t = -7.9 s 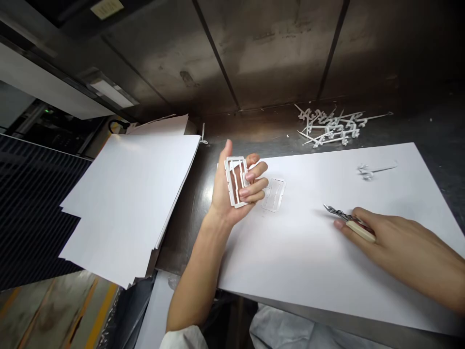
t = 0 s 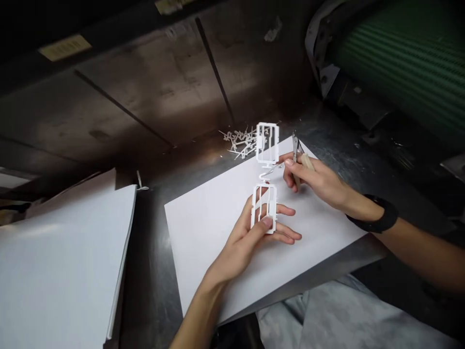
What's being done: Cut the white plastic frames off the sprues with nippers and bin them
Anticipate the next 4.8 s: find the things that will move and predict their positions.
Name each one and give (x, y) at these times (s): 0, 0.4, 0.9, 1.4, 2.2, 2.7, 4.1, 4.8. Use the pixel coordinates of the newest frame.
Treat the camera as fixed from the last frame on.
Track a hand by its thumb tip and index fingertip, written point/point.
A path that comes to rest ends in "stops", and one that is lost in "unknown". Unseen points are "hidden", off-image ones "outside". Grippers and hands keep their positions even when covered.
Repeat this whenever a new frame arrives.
nippers with cream handles: (299, 158) (300, 153) (291, 173) (292, 178) (301, 172) (302, 165) (292, 184) (288, 199)
white plastic frame with sprue: (266, 177) (268, 184) (204, 170) (199, 169) (207, 170) (209, 172) (228, 168) (233, 181)
left hand: (273, 218)/(274, 191) (255, 201)/(286, 197) (206, 185)/(230, 170) (209, 191)/(235, 175) (203, 194)/(245, 185) (238, 193)/(233, 189) (243, 198)/(249, 200) (215, 194)/(258, 208)
right hand: (285, 159)/(283, 170) (283, 161)/(286, 173) (278, 182)/(278, 180) (280, 188)/(279, 183) (286, 183)/(283, 188) (286, 179)/(286, 185) (275, 191)/(286, 201) (274, 207)/(297, 208)

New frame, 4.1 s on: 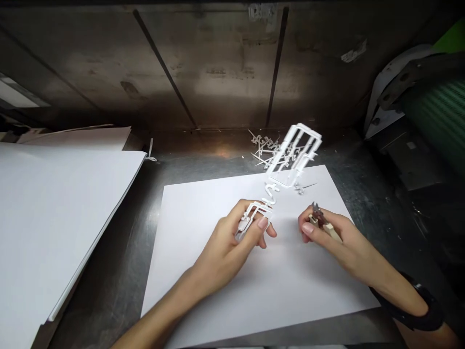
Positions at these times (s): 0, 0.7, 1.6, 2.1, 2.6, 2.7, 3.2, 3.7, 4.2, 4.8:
nippers with cream handles: (322, 221) (306, 232) (308, 233) (306, 235) (307, 238) (307, 238) stops
white plastic frame with sprue: (275, 184) (284, 198) (284, 195) (287, 197) (297, 203) (298, 204) (301, 209) (299, 208) (303, 212) (306, 212)
left hand: (268, 218)/(269, 220) (237, 200)/(277, 234) (269, 216)/(273, 239) (274, 227)/(272, 237) (276, 233)/(274, 241) (277, 236)/(275, 242) (277, 240)/(276, 245) (275, 233)/(274, 243) (278, 236)/(279, 248) (278, 242)/(280, 243)
right hand: (300, 221)/(305, 235) (289, 235)/(313, 246) (291, 236)/(313, 246) (290, 239)/(313, 248) (290, 242)/(315, 253) (290, 241)/(315, 254) (290, 244)/(308, 256) (291, 247)/(309, 257) (289, 252)/(308, 268) (293, 245)/(307, 257)

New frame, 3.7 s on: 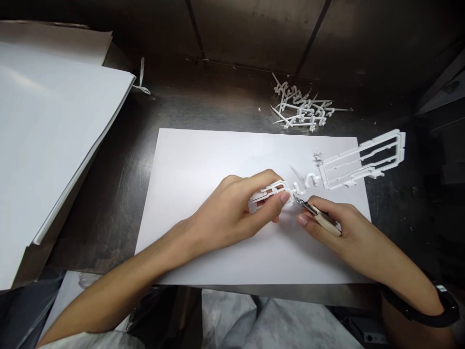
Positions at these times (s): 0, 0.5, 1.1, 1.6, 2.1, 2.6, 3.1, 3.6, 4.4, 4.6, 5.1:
nippers with cream handles: (318, 214) (320, 218) (319, 216) (326, 219) (315, 216) (340, 212) (368, 193) (345, 199) (362, 185) (366, 186) (362, 191)
white plastic frame with sprue: (321, 178) (325, 184) (328, 184) (346, 199) (321, 183) (314, 187) (329, 189) (299, 210) (288, 196) (277, 200) (251, 201)
white plastic frame: hidden hidden hidden hidden hidden (238, 167) (215, 158) (212, 174) stops
left hand: (291, 199)/(285, 211) (295, 203)/(291, 217) (292, 211)/(291, 212) (295, 218)/(292, 213) (293, 206)/(291, 216) (251, 168)/(230, 183) (256, 163)/(247, 174) (257, 156)/(311, 180) (257, 146)/(298, 172) (292, 191)/(284, 178) (244, 149)/(300, 175)
right hand: (297, 218)/(314, 231) (297, 223)/(311, 241) (300, 217)/(312, 231) (308, 213)/(313, 222) (298, 217)/(311, 234) (313, 212)/(336, 233) (336, 188)/(348, 199) (315, 198)/(314, 215) (331, 188)/(315, 196) (334, 188)/(318, 195) (333, 194)/(320, 205)

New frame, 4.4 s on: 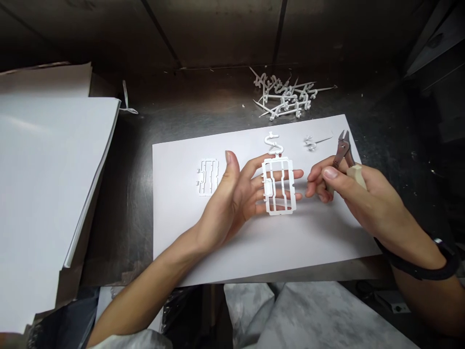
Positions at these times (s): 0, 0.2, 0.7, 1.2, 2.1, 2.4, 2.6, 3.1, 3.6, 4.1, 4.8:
nippers with cream handles: (348, 161) (352, 161) (349, 166) (346, 168) (350, 167) (355, 158) (349, 163) (333, 179) (331, 191) (316, 196) (316, 200)
white plastic frame with sprue: (278, 185) (269, 190) (246, 196) (251, 199) (250, 193) (266, 188) (268, 188) (266, 192) (262, 189) stops
left hand: (236, 144)/(286, 160) (280, 180)/(273, 168) (231, 148)/(287, 163) (227, 144)/(290, 187) (244, 152)/(263, 186) (269, 164)/(279, 176) (251, 151)/(286, 174) (281, 174)/(277, 186) (281, 179)/(277, 190) (285, 189)/(283, 201) (288, 197)/(285, 208)
right hand: (319, 170)/(307, 180) (321, 169)/(310, 178) (321, 175)/(314, 187) (317, 180)/(309, 184) (321, 178)/(311, 184) (319, 173)/(309, 171) (316, 177)/(309, 184) (307, 182)/(314, 196) (304, 190)/(333, 205) (302, 204)/(324, 213) (296, 206)/(308, 217)

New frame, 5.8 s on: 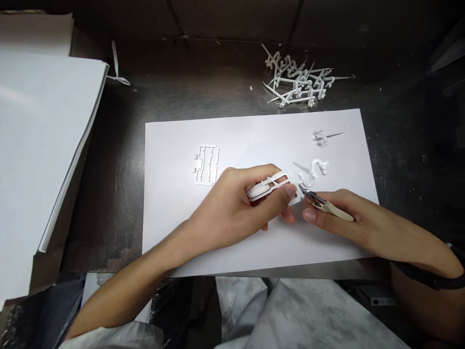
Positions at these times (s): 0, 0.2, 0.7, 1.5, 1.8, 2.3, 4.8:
nippers with cream handles: (323, 200) (322, 201) (322, 205) (317, 199) (314, 191) (305, 181) (288, 184)
white plastic frame with sprue: (275, 187) (271, 187) (269, 190) (265, 189) (267, 182) hidden hidden
left hand: (299, 203)/(296, 211) (295, 199)/(292, 211) (297, 198)/(293, 214) (293, 192)/(289, 202) (293, 191)/(292, 194) (267, 172)/(258, 165) (410, 240)/(430, 195)

